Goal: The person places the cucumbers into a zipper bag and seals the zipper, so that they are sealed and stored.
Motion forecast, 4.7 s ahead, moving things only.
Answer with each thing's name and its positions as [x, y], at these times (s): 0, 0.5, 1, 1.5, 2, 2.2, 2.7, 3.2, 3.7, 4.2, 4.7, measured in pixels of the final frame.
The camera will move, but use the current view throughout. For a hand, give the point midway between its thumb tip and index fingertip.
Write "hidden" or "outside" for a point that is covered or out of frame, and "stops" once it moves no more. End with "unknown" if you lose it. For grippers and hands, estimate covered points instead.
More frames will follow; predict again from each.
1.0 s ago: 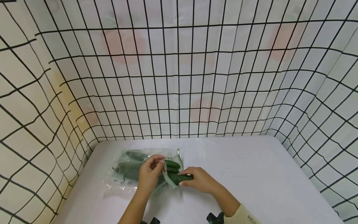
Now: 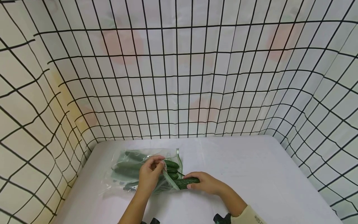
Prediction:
clear zipper bag with green cartoon print: [142, 170] [142, 170] [142, 170] [142, 170] [142, 170] [142, 170] [142, 170] [141, 171] [139, 171] [141, 169] [150, 166]
dark green cucumber: [163, 185] [156, 183] [155, 181] [155, 184] [151, 183] [148, 183] [144, 182] [142, 182] [141, 183] [141, 181] hidden
left hand: [167, 160] [168, 160] [168, 160] [168, 160] [168, 160] [168, 160] [169, 162] [168, 161] [164, 161] [162, 156] [154, 140]
right hand: [187, 181] [180, 179] [179, 180] [188, 184] [184, 180] [180, 179] [176, 180] [177, 187] [185, 177] [192, 165] [186, 151]

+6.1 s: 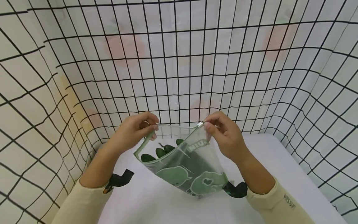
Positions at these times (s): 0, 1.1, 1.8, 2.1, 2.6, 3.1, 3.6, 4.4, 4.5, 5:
clear zipper bag with green cartoon print: [183, 162] [190, 165] [192, 170] [193, 170] [193, 169] [195, 168] [196, 167] [195, 154] [194, 153] [192, 148]
left hand: [161, 127] [181, 139] [191, 130] [191, 131] [190, 132] [189, 133] [185, 135] [173, 133] [171, 132] [160, 128]
right hand: [207, 125] [202, 126] [195, 129] [195, 128] [197, 128] [200, 126] [203, 125] [217, 115] [219, 114] [228, 111]

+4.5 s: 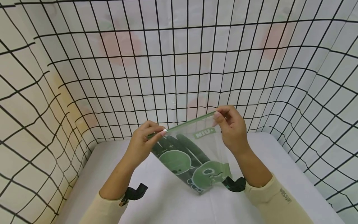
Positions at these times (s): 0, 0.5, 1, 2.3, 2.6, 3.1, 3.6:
clear zipper bag with green cartoon print: [192, 153] [190, 148] [187, 144] [179, 127] [182, 126] [188, 145] [187, 163]
left hand: [169, 132] [157, 128] [150, 124] [148, 108] [154, 115] [159, 150] [164, 176]
right hand: [218, 114] [226, 110] [229, 111] [217, 107] [220, 113] [231, 142] [225, 163]

